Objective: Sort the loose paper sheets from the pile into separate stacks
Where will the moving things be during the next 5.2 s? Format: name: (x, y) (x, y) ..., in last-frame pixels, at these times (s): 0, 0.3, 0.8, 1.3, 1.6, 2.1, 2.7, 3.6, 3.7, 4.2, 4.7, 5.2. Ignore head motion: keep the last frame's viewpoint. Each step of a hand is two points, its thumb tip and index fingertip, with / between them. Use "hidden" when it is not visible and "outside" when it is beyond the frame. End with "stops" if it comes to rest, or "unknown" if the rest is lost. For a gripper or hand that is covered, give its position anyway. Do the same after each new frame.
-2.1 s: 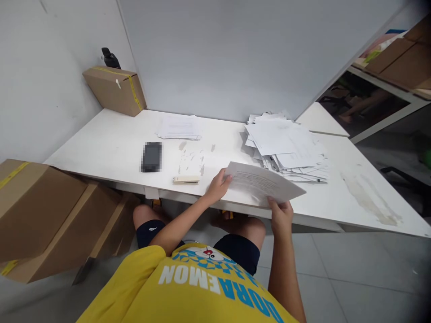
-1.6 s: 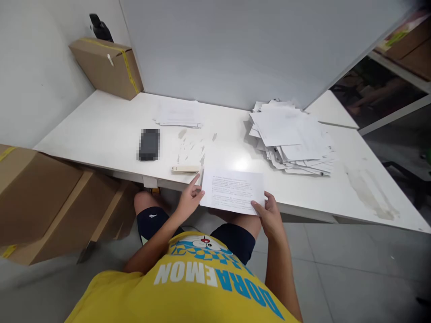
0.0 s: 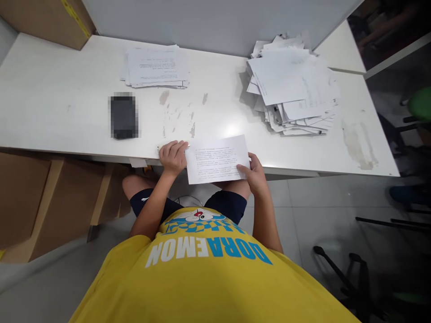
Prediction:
printed sheets with dense paragraphs: (218, 160) (218, 158) (224, 155) (257, 118) (287, 86) stops
printed sheets with short paragraphs: (154, 66) (154, 66) (154, 66) (154, 66) (154, 66) (154, 66) (149, 75) (184, 111) (204, 143) (238, 178) (240, 175) (256, 167)
printed form sheets with dark header bar: hidden hidden hidden hidden hidden hidden hidden hidden hidden hidden (200, 180) (182, 130)
left hand: (183, 148)/(186, 143) (183, 150)/(185, 144) (184, 151)/(185, 145) (180, 152)/(185, 145) (179, 154)/(186, 146) (181, 156)/(185, 147) (180, 156)/(185, 148) (187, 164)/(191, 158) (197, 179)/(202, 175) (213, 172)/(211, 168) (205, 170)/(205, 170) (162, 130)/(157, 128)
right hand: (237, 164)/(241, 155) (239, 163)/(244, 153) (247, 158)/(252, 147) unknown

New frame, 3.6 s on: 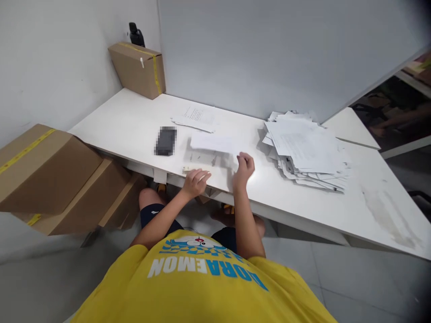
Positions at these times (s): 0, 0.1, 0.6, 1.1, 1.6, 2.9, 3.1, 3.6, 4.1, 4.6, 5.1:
printed sheets with short paragraphs: (214, 144) (225, 170) (251, 207) (253, 205) (268, 201) (236, 193) (237, 194) (235, 192) (237, 190) (304, 144) (299, 146)
printed form sheets with dark header bar: hidden hidden hidden (215, 200) (209, 156) (133, 128) (133, 128) (133, 128) (133, 128) (133, 128) (126, 146)
left hand: (206, 185)/(210, 181) (211, 201)/(216, 199) (227, 198)/(226, 196) (221, 192)/(220, 195) (195, 152)/(191, 151) (204, 171)/(206, 164) (204, 171)/(206, 164) (204, 172)/(207, 163) (202, 175)/(206, 164) (171, 157)/(169, 146) (128, 166)/(129, 158)
right hand: (243, 160)/(239, 157) (258, 182)/(252, 180) (275, 221)/(275, 218) (274, 220)/(271, 217) (286, 220)/(286, 217) (256, 208)/(256, 203) (256, 210)/(257, 204) (254, 207)/(254, 203) (259, 203)/(260, 198) (317, 171)/(323, 166) unknown

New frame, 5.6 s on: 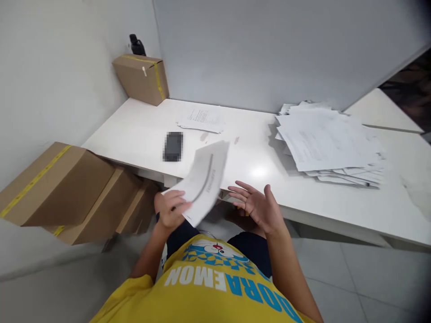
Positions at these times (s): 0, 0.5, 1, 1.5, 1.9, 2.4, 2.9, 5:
printed form sheets with dark header bar: (201, 182) (252, 196) (286, 180) (276, 176) (253, 195) (250, 200) (244, 200) hidden
left hand: (185, 205)/(190, 204) (223, 210)/(230, 217) (242, 189)/(244, 164) (242, 179)/(240, 167) (229, 193)/(222, 179) (222, 198)/(220, 192) (212, 186)/(218, 175) (209, 132)/(208, 125)
right hand: (268, 183)/(240, 183) (286, 193)/(283, 188) (301, 188)/(303, 189) (290, 189)/(290, 186) (281, 210)/(282, 202) (275, 214)/(277, 207) (270, 211)/(270, 203) unknown

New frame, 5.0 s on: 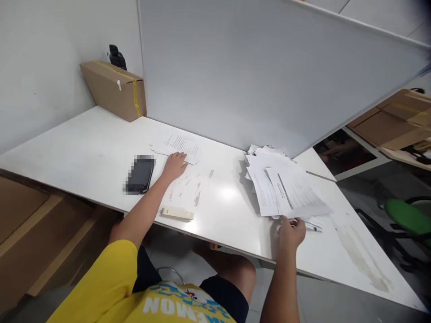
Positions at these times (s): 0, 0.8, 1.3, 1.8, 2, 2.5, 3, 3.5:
bunch of printed sheets with dark stripe: (178, 145) (206, 167) (223, 167) (212, 165) (211, 166) (214, 160) (214, 161) (242, 170)
left hand: (186, 164)/(186, 156) (196, 174)/(201, 176) (188, 165)/(191, 164) (202, 178)/(207, 179) (202, 181)/(209, 178) (194, 160)/(184, 142) (191, 160)/(187, 148) (193, 164)/(193, 156)

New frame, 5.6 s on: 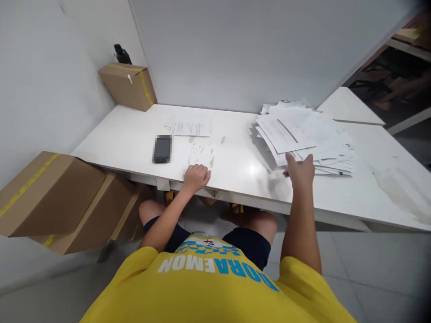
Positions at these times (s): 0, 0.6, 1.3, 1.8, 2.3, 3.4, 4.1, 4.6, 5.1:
sheets with bold text columns: (189, 125) (189, 125) (191, 111) (189, 122) (225, 126) (280, 175) (265, 160) (257, 172) (236, 187)
left hand: (209, 171)/(205, 174) (208, 173)/(205, 176) (208, 173)/(204, 177) (206, 172)/(203, 175) (205, 169)/(203, 173) (208, 168)/(207, 169) (223, 161)/(223, 152) (233, 168)/(228, 157) (201, 181)/(201, 176)

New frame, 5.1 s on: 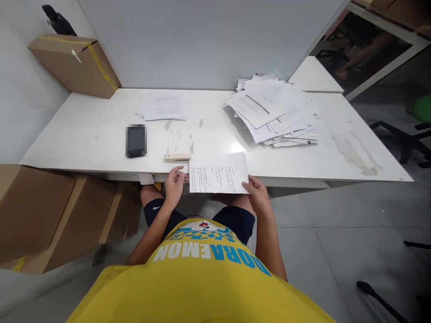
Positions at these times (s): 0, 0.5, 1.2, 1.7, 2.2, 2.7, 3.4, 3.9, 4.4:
sheets with bold text columns: (218, 173) (215, 174) (258, 137) (267, 104) (263, 107) stops
white sheets with fine print: (165, 106) (165, 106) (165, 106) (165, 106) (165, 106) (157, 110) (204, 144) (251, 172) (248, 180)
left hand: (182, 173)/(182, 167) (183, 167)/(186, 157) (188, 168)/(188, 157) (184, 170)/(187, 160) (187, 173)/(187, 166) (186, 174)/(188, 168) (204, 181)/(208, 178) (230, 178)/(229, 181) (217, 184)/(220, 188)
right hand: (242, 182)/(241, 175) (239, 180)/(239, 173) (273, 159)/(277, 154) (280, 118)/(285, 114) (187, 124)/(187, 115) (180, 118)/(181, 123) (231, 157)/(225, 155) (277, 186)/(284, 178) (269, 186)/(266, 179)

